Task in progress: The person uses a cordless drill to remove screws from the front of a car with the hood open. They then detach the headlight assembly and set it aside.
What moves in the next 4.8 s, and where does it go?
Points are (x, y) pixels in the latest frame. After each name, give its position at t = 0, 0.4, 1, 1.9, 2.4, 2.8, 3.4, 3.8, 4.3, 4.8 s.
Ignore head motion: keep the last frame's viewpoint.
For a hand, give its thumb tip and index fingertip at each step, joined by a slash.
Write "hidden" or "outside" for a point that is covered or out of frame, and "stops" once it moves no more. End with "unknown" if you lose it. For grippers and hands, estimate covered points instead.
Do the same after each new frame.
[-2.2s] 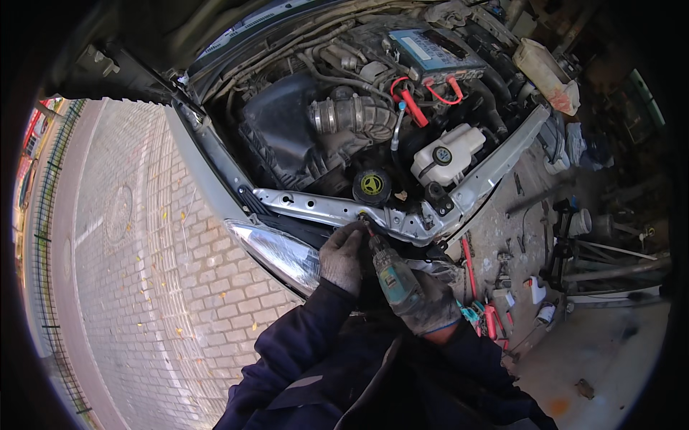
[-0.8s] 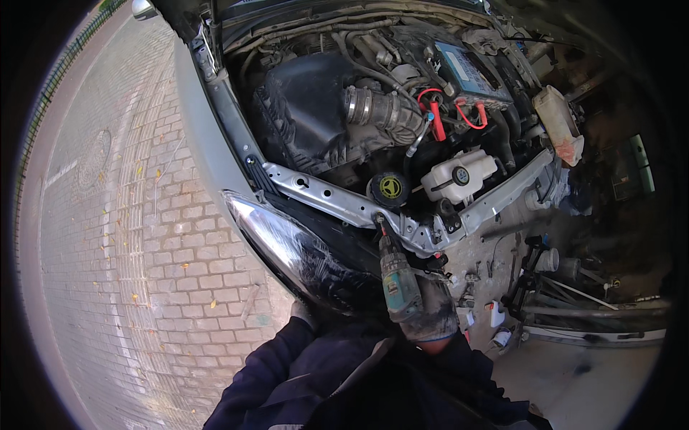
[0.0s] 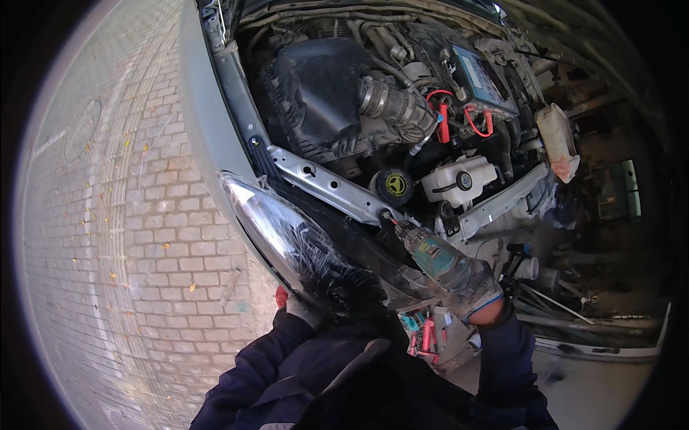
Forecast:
teal cordless drill: (434, 256) (436, 238) (448, 186) (444, 192) (444, 189) (440, 194) (449, 185) (444, 186) (444, 186) (443, 197)
headlight assembly: (307, 249) (314, 247) (318, 245) (314, 247) (315, 247) (319, 245) stops
left hand: (319, 288)/(326, 277) (302, 284)/(319, 277) (303, 283)/(319, 275) (297, 285)/(318, 274) (295, 282)/(318, 272) (292, 284)/(316, 271) (289, 282)/(315, 265) (289, 280)/(313, 264) (285, 278)/(314, 261) (283, 276)/(314, 260)
right hand: (429, 287)/(428, 260) (443, 259)/(433, 231) (461, 219)/(446, 186) (458, 215)/(441, 189) (455, 212)/(442, 187) (454, 211)/(435, 186) (466, 205)/(458, 178) (460, 209)/(449, 186) (460, 208)/(451, 186) (455, 221)/(441, 192)

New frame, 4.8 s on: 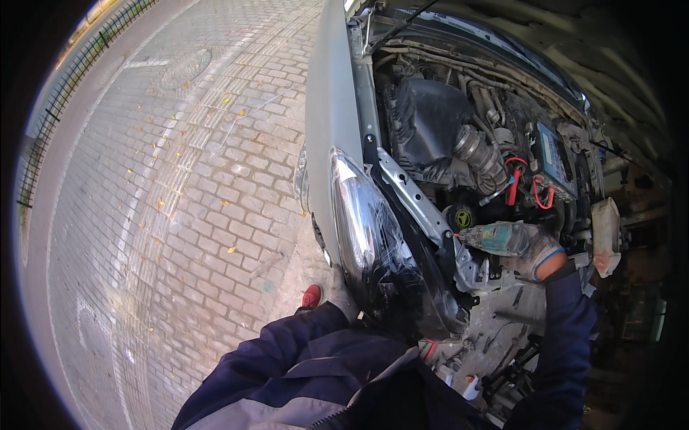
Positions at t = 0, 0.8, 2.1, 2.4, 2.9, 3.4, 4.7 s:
teal cordless drill: (497, 238) (506, 252) (494, 236) (493, 236) (493, 229) (492, 223) (487, 221)
headlight assembly: (382, 249) (367, 248) (365, 249) (365, 251) (370, 249) stops
left hand: (335, 263)/(366, 263) (323, 265)/(360, 261) (325, 265)/(356, 263) stops
right hand: (501, 261)/(497, 233) (501, 275)/(503, 254) (494, 258)/(489, 238) (501, 254)/(493, 238) (498, 252)/(490, 233) (500, 245)/(491, 231) (493, 241)/(483, 224)

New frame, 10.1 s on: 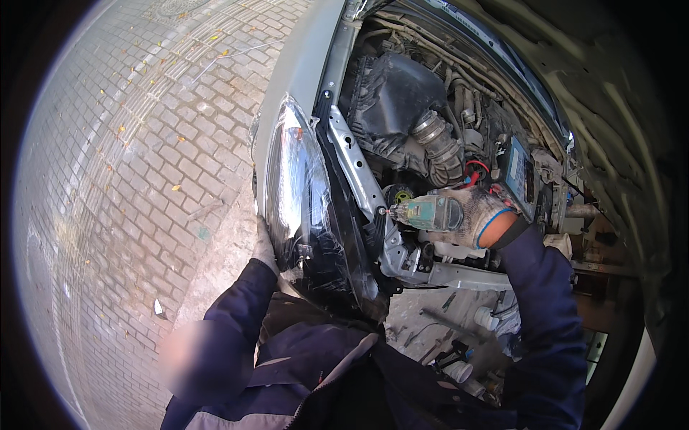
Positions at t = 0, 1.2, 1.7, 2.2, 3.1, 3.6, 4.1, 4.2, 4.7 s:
teal cordless drill: (430, 213) (431, 206) (430, 209) (430, 211) (425, 210) (428, 211) (418, 209) (421, 208) (440, 229)
right hand: (434, 236)/(432, 207) (433, 232)/(429, 208) (436, 231)/(430, 210) (437, 232)/(431, 211) (434, 226)/(430, 209) (437, 233)/(432, 213) (437, 220)/(431, 200) (438, 218)/(432, 199) (444, 249)/(443, 223)

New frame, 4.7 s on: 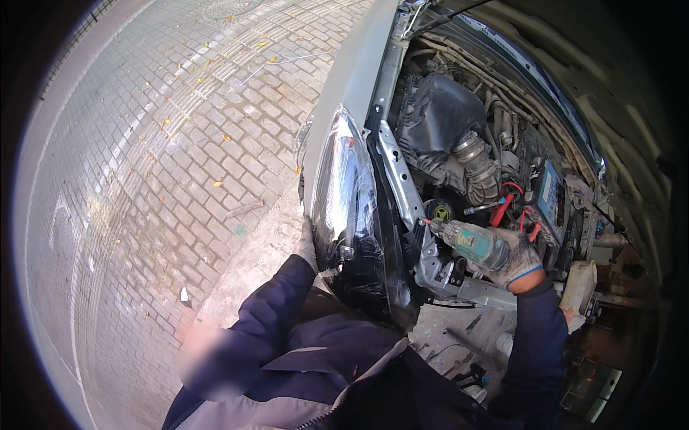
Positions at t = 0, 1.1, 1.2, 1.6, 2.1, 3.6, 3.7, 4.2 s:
teal cordless drill: (474, 243) (464, 330) (463, 331) (453, 333) (444, 336) (488, 272) (487, 271) (481, 267)
headlight assembly: (353, 220) (379, 240) (382, 242) (390, 250) (394, 250) (449, 282) stops
left hand: (305, 215)/(329, 219) (296, 211)/(323, 217) (293, 210)/(321, 216) (295, 209)/(318, 213) (292, 210)/(324, 218) (257, 224)/(268, 247) (256, 223)/(268, 245) (269, 189)/(280, 203)
right hand: (475, 262)/(477, 238) (443, 342)/(447, 341) (442, 342)/(444, 342) (429, 348)/(431, 338) (424, 347)/(429, 339) (497, 277)/(499, 268) (496, 276)/(498, 267) (491, 268)/(491, 265)

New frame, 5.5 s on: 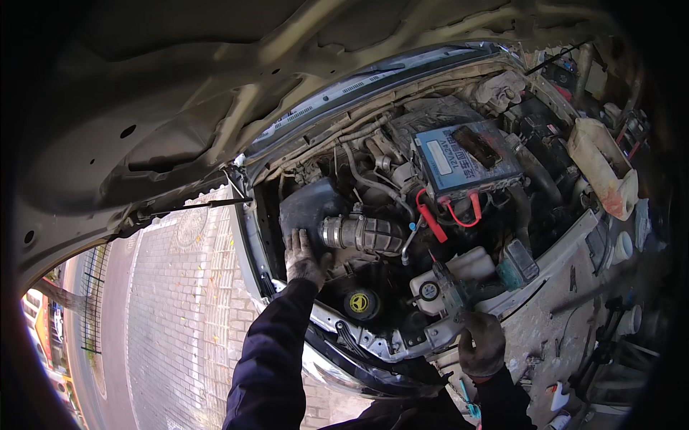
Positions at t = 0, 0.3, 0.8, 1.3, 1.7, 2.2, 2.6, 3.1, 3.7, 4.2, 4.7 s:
left hand: (327, 256)/(301, 231) (327, 255)/(301, 229) (279, 363)/(276, 347) (238, 394)/(243, 392) (199, 361)/(204, 364) (207, 261)/(212, 263) (206, 179)/(211, 175) (240, 126)/(245, 123) (282, 127)/(288, 128) stops
right hand: (470, 331)/(466, 317) (425, 364)/(420, 354) (361, 405)/(352, 400) (275, 339)/(268, 329) (257, 267)/(260, 250) (262, 252)/(272, 239) (260, 242)/(268, 237) (272, 256)/(282, 257) (290, 276)/(297, 281) (287, 272)/(293, 276) (283, 267)/(288, 270)

